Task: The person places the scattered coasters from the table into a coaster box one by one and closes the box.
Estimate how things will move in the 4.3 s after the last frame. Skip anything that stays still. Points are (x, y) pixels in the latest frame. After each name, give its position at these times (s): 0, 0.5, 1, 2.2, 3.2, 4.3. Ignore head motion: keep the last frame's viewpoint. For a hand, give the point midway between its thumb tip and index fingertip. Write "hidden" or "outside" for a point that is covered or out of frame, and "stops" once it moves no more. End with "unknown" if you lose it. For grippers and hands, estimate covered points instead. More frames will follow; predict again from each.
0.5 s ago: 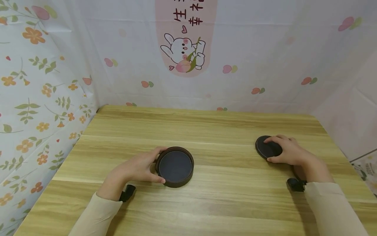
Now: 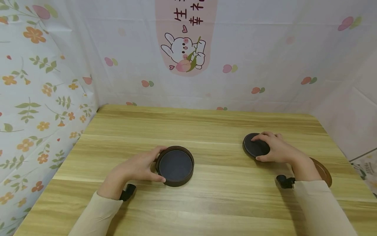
black round coaster: (257, 146) (241, 146) (228, 146) (196, 154) (174, 163) (175, 165)
right hand: (256, 150) (241, 151) (228, 151) (196, 162) (175, 171) (193, 165)

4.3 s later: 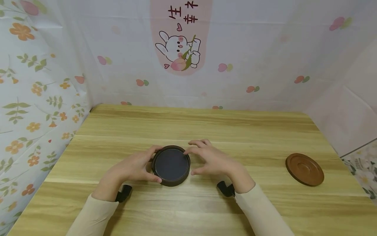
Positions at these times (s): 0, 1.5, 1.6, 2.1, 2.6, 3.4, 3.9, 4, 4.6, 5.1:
brown wooden coaster box lid: (305, 170) (305, 170) (305, 170) (305, 170) (305, 170) (303, 170) (302, 169) (301, 168) (289, 167) (273, 163)
right hand: (189, 165) (263, 153) (268, 154) (293, 154) (299, 161) (300, 164) (298, 164) (297, 164) (289, 163) (273, 161)

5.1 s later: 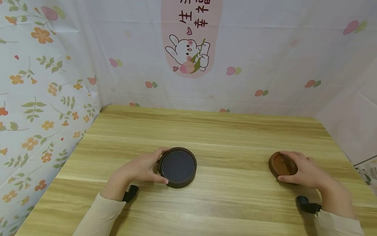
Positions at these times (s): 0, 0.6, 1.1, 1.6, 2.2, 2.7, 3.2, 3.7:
brown wooden coaster box lid: (284, 167) (262, 162) (245, 161) (229, 159) (211, 160) (197, 161) (183, 162) (177, 162)
right hand: (282, 166) (258, 161) (242, 161) (226, 161) (206, 162) (193, 165) (180, 167) (173, 168)

